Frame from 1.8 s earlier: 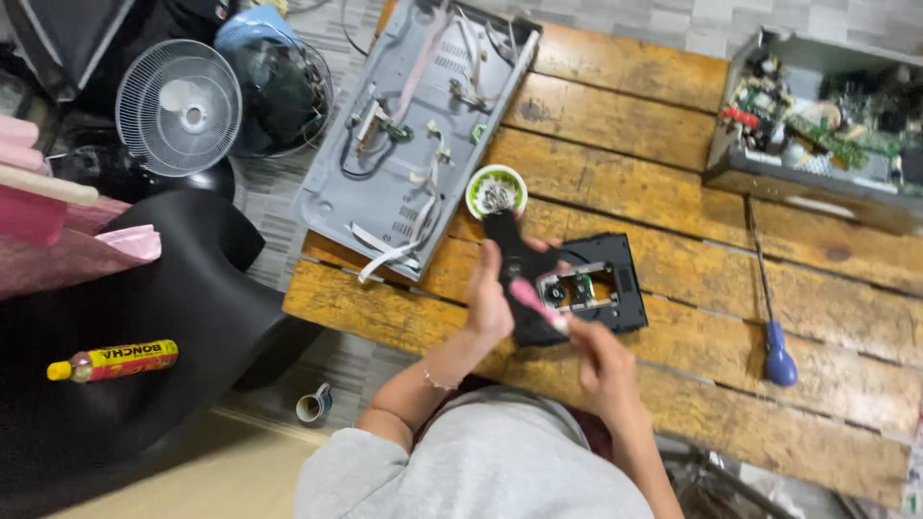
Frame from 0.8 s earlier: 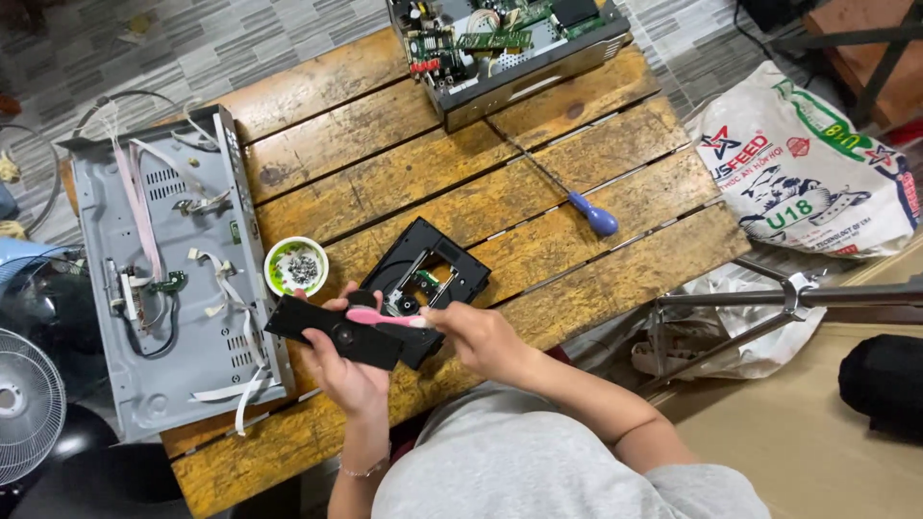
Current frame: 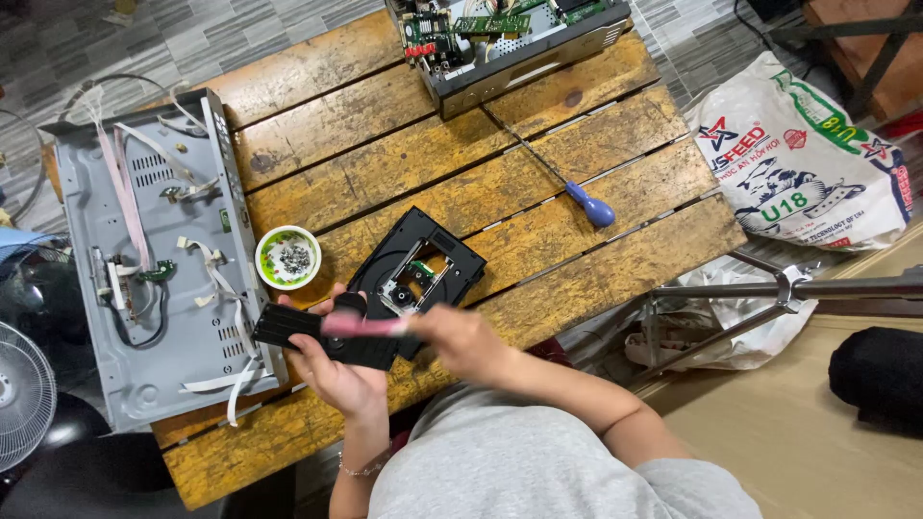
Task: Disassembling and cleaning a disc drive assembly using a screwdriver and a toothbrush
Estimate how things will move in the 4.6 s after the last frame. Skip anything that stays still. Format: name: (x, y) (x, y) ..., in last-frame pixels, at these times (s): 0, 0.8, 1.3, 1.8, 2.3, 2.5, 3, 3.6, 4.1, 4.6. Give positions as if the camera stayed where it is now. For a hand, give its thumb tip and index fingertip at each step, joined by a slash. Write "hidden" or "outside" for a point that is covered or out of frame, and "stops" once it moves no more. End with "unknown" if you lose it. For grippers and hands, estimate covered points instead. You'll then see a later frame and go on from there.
pink toothbrush: (381, 327) (401, 357) (418, 345) (415, 335) (422, 343) (396, 346) (404, 345) (403, 342) (426, 356) (431, 340)
black plastic disc clamp plate: (330, 334) (325, 334) (321, 334) (336, 321) (320, 325) (318, 320) (284, 342) (324, 329) (358, 315) (390, 340)
left hand: (290, 341)/(280, 304) (288, 340)/(282, 302) (281, 331)/(284, 295) (298, 310)/(314, 292) (280, 311)/(286, 293) (281, 317)/(282, 291) (239, 347)/(229, 313) (288, 321)/(310, 301) (334, 294)/(354, 305) (379, 292)/(392, 316)
right hand: (432, 327)/(409, 326) (442, 352)/(429, 351) (462, 337)/(441, 336) (446, 337)/(431, 331) (455, 344)/(442, 339) (436, 345)/(425, 343) (446, 342)/(429, 341) (439, 336)/(423, 333) (458, 344)/(446, 343) (468, 327)/(450, 326)

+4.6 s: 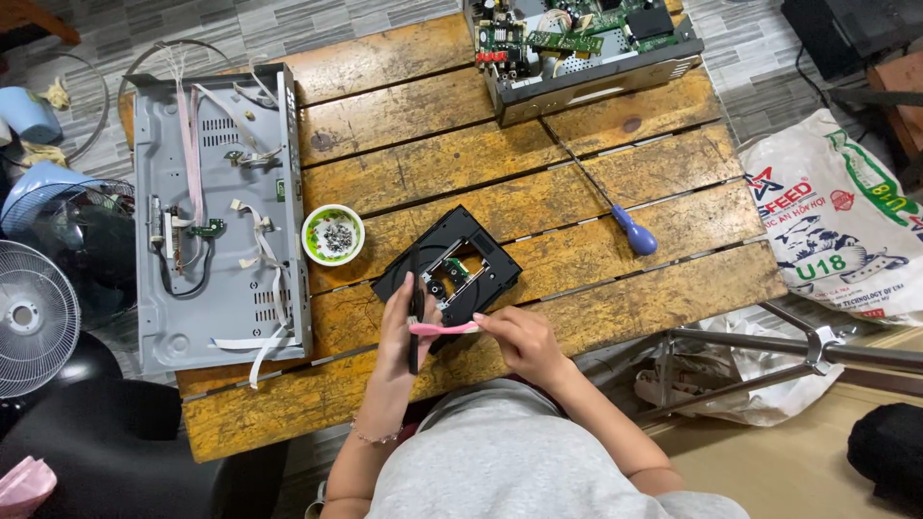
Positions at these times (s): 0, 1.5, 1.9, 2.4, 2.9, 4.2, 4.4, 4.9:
pink toothbrush: (454, 330) (494, 262) (498, 483) (422, 284) (442, 314) (456, 312) (454, 316) (444, 303)
black plastic disc clamp plate: (415, 323) (420, 357) (412, 348) (410, 329) (434, 324) (454, 345) (444, 336) (438, 322)
left hand: (412, 275)/(420, 300) (446, 333)/(448, 320) (411, 314)/(422, 326) (352, 307)/(432, 285) (432, 328)/(440, 259) (403, 305)/(458, 296) (394, 298)/(445, 290) (392, 316)/(433, 281)
right hand: (492, 323)/(475, 320) (522, 282)/(562, 238) (502, 492)/(479, 438) (463, 294)/(447, 270) (472, 318)/(458, 295) (501, 320)/(471, 301) (497, 325)/(467, 308) (485, 314)/(457, 296)

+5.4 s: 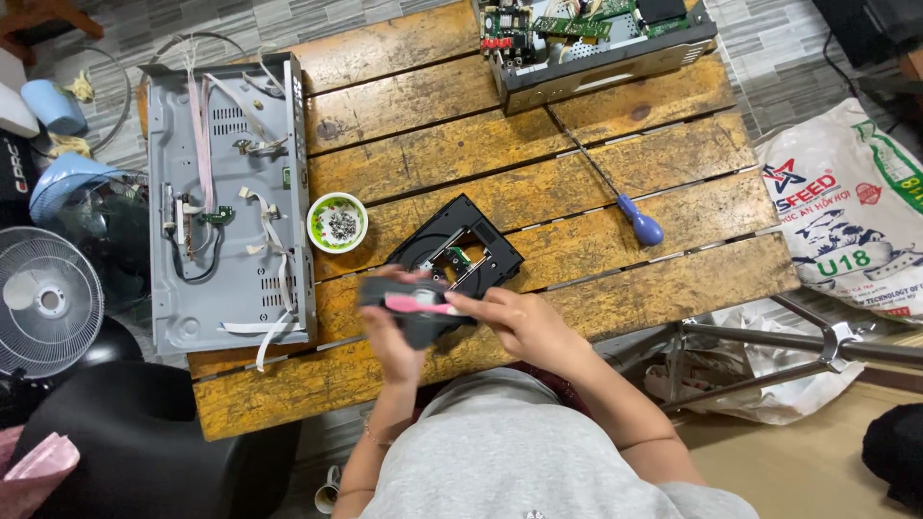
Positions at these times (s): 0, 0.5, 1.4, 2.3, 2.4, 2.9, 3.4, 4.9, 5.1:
pink toothbrush: (433, 307) (447, 300) (459, 308) (466, 296) (465, 299) (479, 314) (481, 300) (468, 303) (460, 307)
black plastic disc clamp plate: (418, 304) (364, 304) (402, 293) (407, 286) (419, 288) (421, 306) (440, 310) (457, 327) (423, 309)
left hand: (362, 311)/(398, 269) (306, 342)/(314, 287) (345, 336)/(359, 280) (349, 271)/(385, 241) (368, 267)/(406, 239) (390, 265)/(418, 260) (426, 274)/(444, 275) (410, 289)/(467, 286) (353, 295)/(429, 262)
right hand: (489, 315)/(450, 301) (500, 316)/(464, 298) (490, 322)/(469, 305) (501, 312)/(479, 292) (497, 309)/(478, 280) (513, 321)/(494, 294) (512, 310)/(494, 281) (501, 313)/(488, 282) (492, 316)/(479, 286)

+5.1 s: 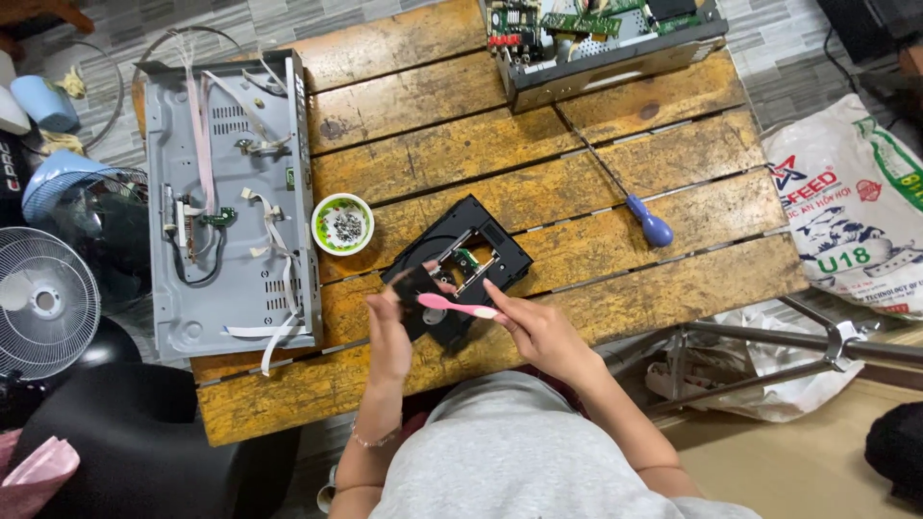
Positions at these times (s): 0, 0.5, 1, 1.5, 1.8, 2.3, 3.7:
black plastic disc clamp plate: (431, 311) (445, 310) (428, 293) (399, 285) (374, 291) (405, 312) (400, 308)
left hand: (361, 298)/(435, 264) (392, 287)/(433, 270) (377, 274)/(411, 247) (330, 296)/(365, 269) (310, 338)/(340, 304) (352, 372)/(375, 335) (340, 367)/(366, 331)
right hand: (499, 317)/(486, 287) (501, 315)/(488, 284) (490, 326)/(478, 298) (500, 325)/(490, 285) (492, 320)/(482, 275) (479, 328)/(465, 302) (477, 321)/(471, 322)

